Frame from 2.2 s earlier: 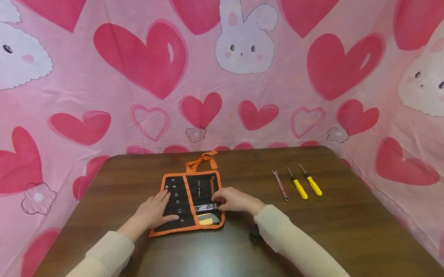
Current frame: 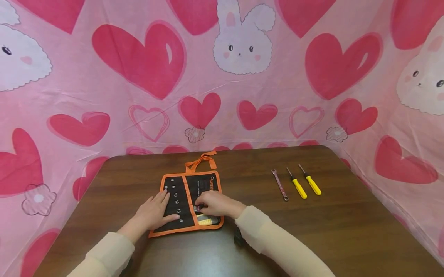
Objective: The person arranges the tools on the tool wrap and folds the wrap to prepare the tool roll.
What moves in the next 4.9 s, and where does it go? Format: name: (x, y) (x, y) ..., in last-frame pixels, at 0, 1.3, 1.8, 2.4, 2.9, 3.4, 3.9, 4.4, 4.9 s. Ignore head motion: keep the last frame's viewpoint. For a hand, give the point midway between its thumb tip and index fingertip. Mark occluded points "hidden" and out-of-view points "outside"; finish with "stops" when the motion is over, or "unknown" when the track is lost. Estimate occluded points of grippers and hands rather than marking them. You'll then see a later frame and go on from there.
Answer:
right hand: (196, 212) (196, 200) (207, 183) (238, 164) (266, 161) (281, 171) (280, 185) (282, 193) (282, 191)

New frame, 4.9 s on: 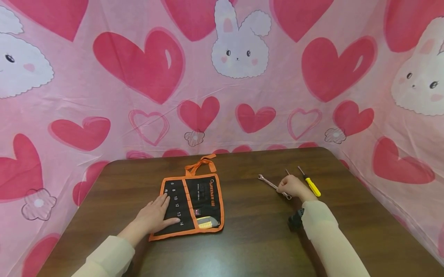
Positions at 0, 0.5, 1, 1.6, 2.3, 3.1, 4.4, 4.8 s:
slim silver combination wrench: (274, 186) (267, 179) (253, 176) (236, 180) (220, 190) (210, 200) (199, 202) (196, 203)
right hand: (281, 193) (272, 184) (260, 183) (244, 186) (228, 195) (218, 203) (202, 204) (197, 205)

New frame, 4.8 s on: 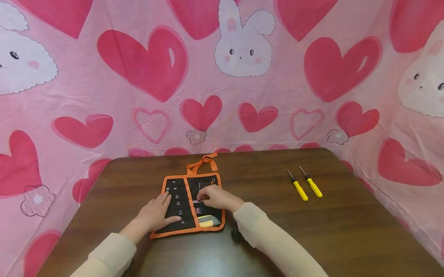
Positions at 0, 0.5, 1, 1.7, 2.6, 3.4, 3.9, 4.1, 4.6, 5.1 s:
right hand: (198, 204) (194, 205) (195, 202) (210, 181) (243, 159) (281, 159) (298, 171) (299, 176) (299, 187) (300, 190)

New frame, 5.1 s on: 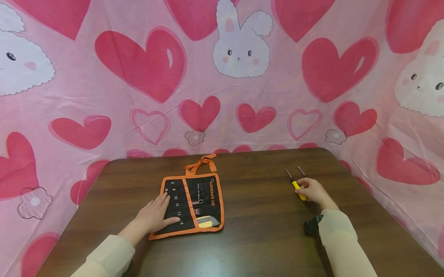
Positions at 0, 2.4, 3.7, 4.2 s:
yellow-handled screwdriver: (296, 186) (250, 157) (219, 173) (212, 183)
right hand: (299, 190) (254, 161) (224, 177) (216, 186)

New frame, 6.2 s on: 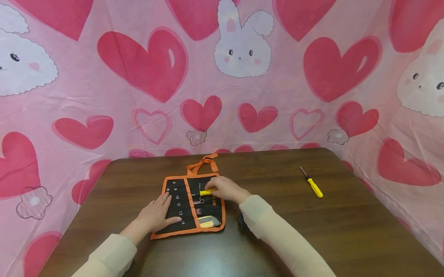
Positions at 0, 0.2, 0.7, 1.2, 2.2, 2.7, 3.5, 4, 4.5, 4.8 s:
right hand: (206, 194) (204, 195) (202, 195) (200, 195) (208, 196) (205, 194) (204, 194) (202, 194) (203, 193) (210, 186)

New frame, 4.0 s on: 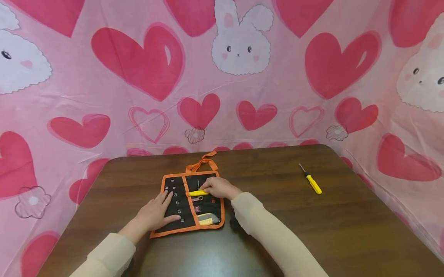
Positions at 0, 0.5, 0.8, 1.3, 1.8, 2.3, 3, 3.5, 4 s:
right hand: (201, 193) (202, 191) (209, 184) (230, 168) (252, 159) (274, 154) (302, 162) (311, 173) (313, 182)

